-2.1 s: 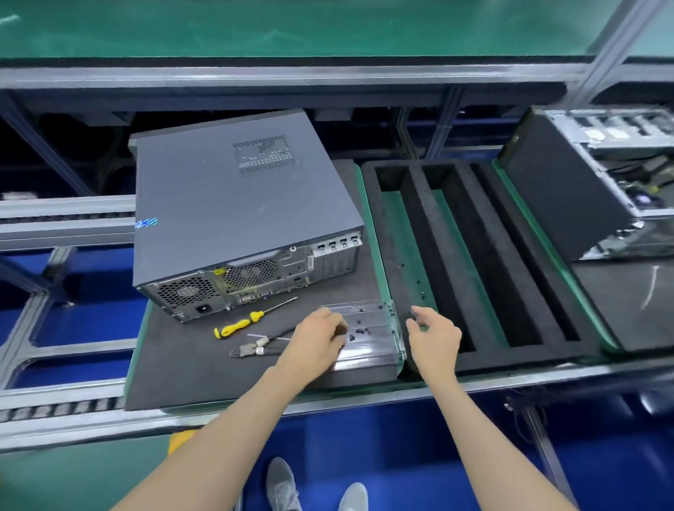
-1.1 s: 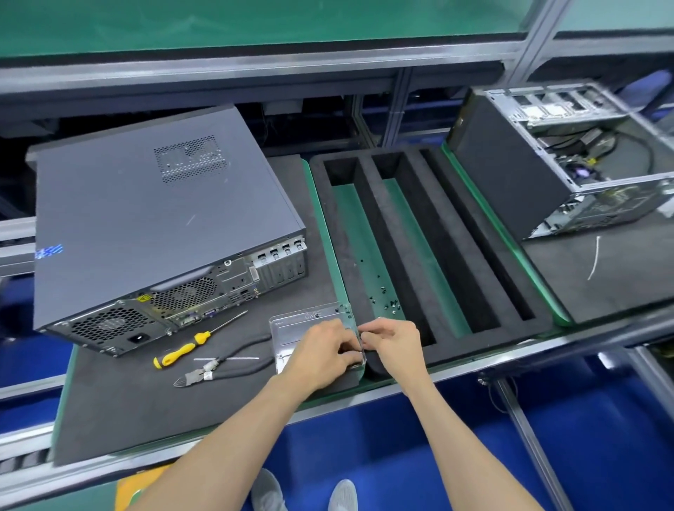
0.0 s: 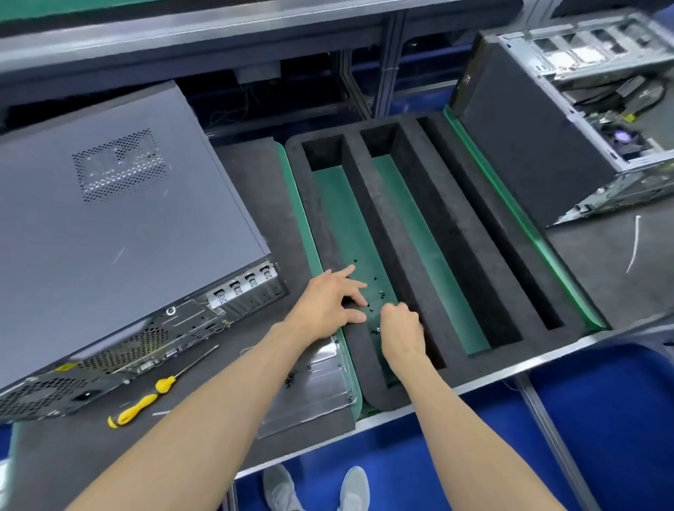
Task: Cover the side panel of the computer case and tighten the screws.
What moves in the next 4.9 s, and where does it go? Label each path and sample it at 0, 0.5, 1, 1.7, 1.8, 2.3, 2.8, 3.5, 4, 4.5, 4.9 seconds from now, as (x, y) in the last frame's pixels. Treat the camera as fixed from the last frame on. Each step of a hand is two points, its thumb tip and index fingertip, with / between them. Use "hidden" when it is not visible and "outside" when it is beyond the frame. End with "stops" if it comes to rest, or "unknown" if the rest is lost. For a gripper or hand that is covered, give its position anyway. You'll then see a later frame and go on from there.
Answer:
yellow-handled screwdriver: (160, 389) (160, 389) (160, 389) (160, 389) (160, 389) (160, 389) (163, 385) (148, 419) (132, 436) (84, 447) (80, 438)
small metal screw: hidden hidden hidden hidden hidden hidden hidden (65, 401) (57, 406) (35, 382) (33, 384)
left hand: (364, 314)/(365, 303) (363, 314)/(363, 303) (365, 314)/(364, 304) (361, 297)/(363, 280) (329, 301)/(331, 292) (108, 421)/(123, 415) (133, 413)/(138, 412) (56, 405)/(76, 394) (44, 405)/(58, 389) (48, 393)/(55, 380) (42, 396)/(61, 381)
right hand: (398, 326)/(390, 317) (389, 324)/(383, 323) (381, 328)/(380, 319) (360, 291)/(349, 296) (331, 302)/(320, 306) (174, 385)/(168, 390) (160, 408)/(160, 411) (135, 445)/(123, 432) (113, 459)/(105, 463) (48, 477)/(51, 484) (52, 466)/(56, 460)

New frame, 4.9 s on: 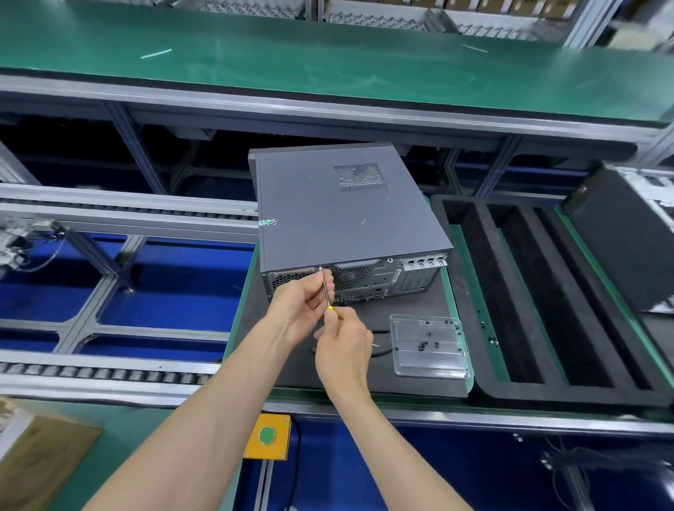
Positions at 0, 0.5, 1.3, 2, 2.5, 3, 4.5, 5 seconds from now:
left hand: (322, 277)/(334, 273) (329, 280)/(331, 283) (328, 289)/(333, 289) (323, 273)/(312, 261) stops
right hand: (334, 309)/(324, 312) (322, 307)/(333, 317) (327, 304)/(332, 316) (329, 311)/(337, 313) (332, 307)/(338, 317) (332, 305)/(341, 314) (344, 297)/(335, 324) (340, 300)/(329, 327)

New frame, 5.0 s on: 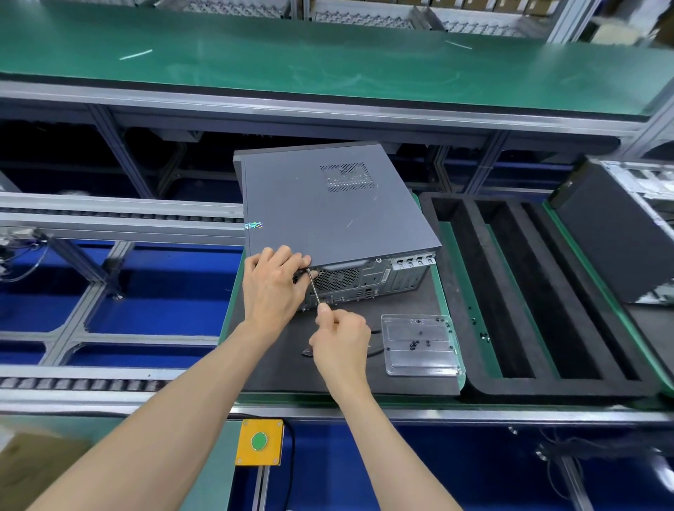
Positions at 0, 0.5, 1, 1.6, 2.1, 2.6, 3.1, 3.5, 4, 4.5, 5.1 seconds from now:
yellow-handled screwdriver: (319, 305) (327, 307) (389, 324) (434, 316) (460, 311) (458, 290) (455, 287) stops
small metal screw: hidden hidden hidden (403, 281) (428, 279) (432, 255) (430, 252) (438, 250) stops
left hand: (308, 270)/(299, 263) (306, 270)/(300, 259) (329, 323)/(327, 322) (401, 279)/(405, 275) (430, 268)/(430, 277) (432, 262)/(438, 258) (430, 261)/(437, 256) (417, 252)/(425, 238) (420, 250)/(419, 246) stops
right hand: (328, 302)/(318, 330) (317, 308)/(318, 315) (380, 324)/(383, 328) (429, 316)/(426, 321) (452, 310)/(454, 318) (453, 292)/(460, 292) (450, 291)/(458, 292) (453, 283)/(450, 293) (458, 280)/(457, 303) (459, 276)/(459, 297) (451, 283)/(462, 286)

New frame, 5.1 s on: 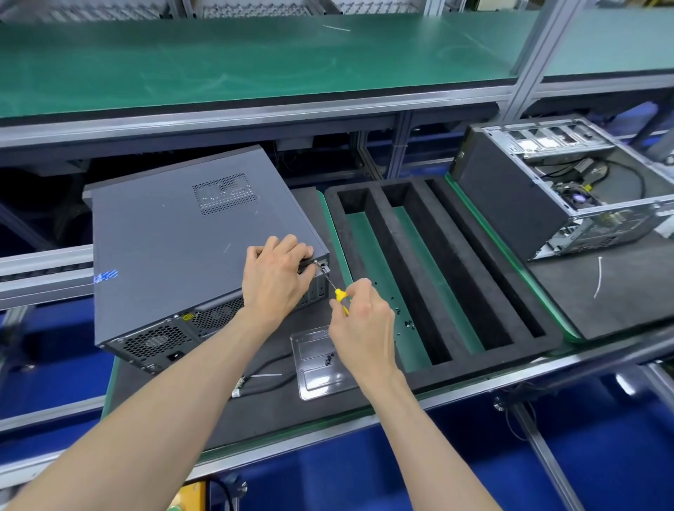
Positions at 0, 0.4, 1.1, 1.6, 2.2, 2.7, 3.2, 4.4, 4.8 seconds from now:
yellow-handled screwdriver: (340, 294) (341, 295) (339, 296) (341, 295) (341, 292) (340, 295) (329, 322) (244, 351) (213, 393)
black-handled cutting pliers: (243, 386) (243, 386) (243, 386) (243, 386) (243, 386) (243, 386) (243, 386) (219, 367) (170, 412)
left hand: (307, 261)/(302, 259) (307, 261)/(302, 258) (306, 260)/(302, 258) (306, 261)/(302, 258) (307, 260)/(301, 257) (307, 261)/(302, 259) (281, 311)/(284, 305) (212, 385)/(206, 379) (167, 424)/(164, 423)
right hand: (335, 295)/(347, 297) (334, 296)/(348, 295) (343, 286)/(350, 315) (337, 291)/(348, 305) (335, 297)/(347, 303) (334, 295)/(342, 305) (322, 326)/(325, 327) (245, 364)/(228, 359) (197, 405)/(191, 405)

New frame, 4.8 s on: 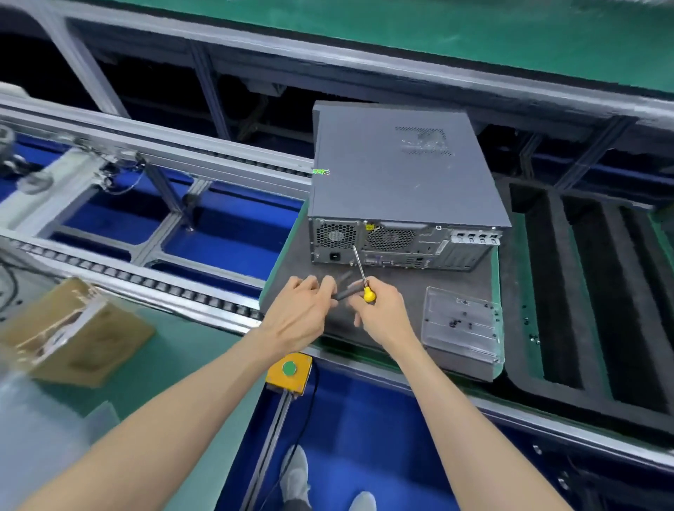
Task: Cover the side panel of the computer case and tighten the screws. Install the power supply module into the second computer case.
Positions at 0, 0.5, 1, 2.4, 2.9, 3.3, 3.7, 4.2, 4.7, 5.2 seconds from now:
yellow-handled screwdriver: (369, 293) (308, 348) (301, 349) (513, 362) (658, 405) (598, 360) (533, 342) (405, 308) stops
black-handled cutting pliers: (339, 289) (268, 328) (221, 356) (427, 293) (503, 329) (453, 325) (308, 314) stops
left hand: (329, 298)/(328, 295) (263, 351)/(256, 352) (208, 373)/(201, 381) (424, 337)/(432, 333) (552, 366)/(558, 363) (524, 356)/(523, 339) (547, 308)/(563, 301) (552, 205)/(547, 183) (462, 190)/(472, 166) (502, 193)/(506, 177)
right hand: (354, 296)/(351, 293) (293, 360)/(303, 371) (294, 365)/(296, 368) (497, 364)/(487, 352) (665, 417)/(647, 385) (617, 370)/(614, 346) (563, 325)/(565, 313) (588, 221)/(577, 219) (476, 190)/(479, 185) (551, 233)/(551, 224)

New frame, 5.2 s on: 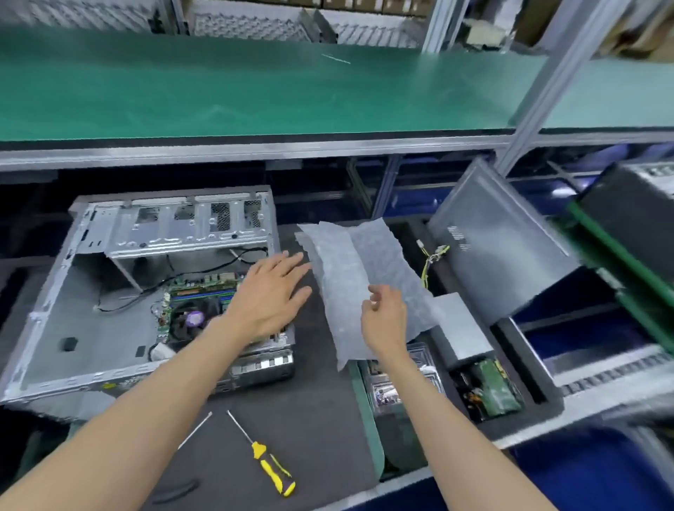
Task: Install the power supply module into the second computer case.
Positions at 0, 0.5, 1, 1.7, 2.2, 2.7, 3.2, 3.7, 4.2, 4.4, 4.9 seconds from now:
gray power supply with cables: (456, 329) (453, 312) (456, 307) (403, 224) (123, 251) (0, 282) (43, 303) (67, 301) (68, 303) (69, 304) (40, 322)
left hand: (308, 285)/(309, 259) (383, 322)/(385, 292) (371, 316)/(374, 291) (359, 194)/(367, 196) (139, 239)/(161, 236) (58, 259)/(15, 233) (96, 284)/(25, 267) (111, 298)/(36, 275) (120, 300)/(55, 291) (122, 293)/(49, 286) (52, 299)/(32, 283)
right hand: (370, 301)/(368, 288) (435, 331)/(465, 312) (425, 323)/(470, 313) (377, 241)/(443, 206) (184, 249)/(214, 222) (192, 185)/(199, 190) (164, 253)/(154, 260) (162, 273)/(149, 277) (177, 267)/(167, 268) (188, 261)/(185, 277) (97, 278)/(128, 267)

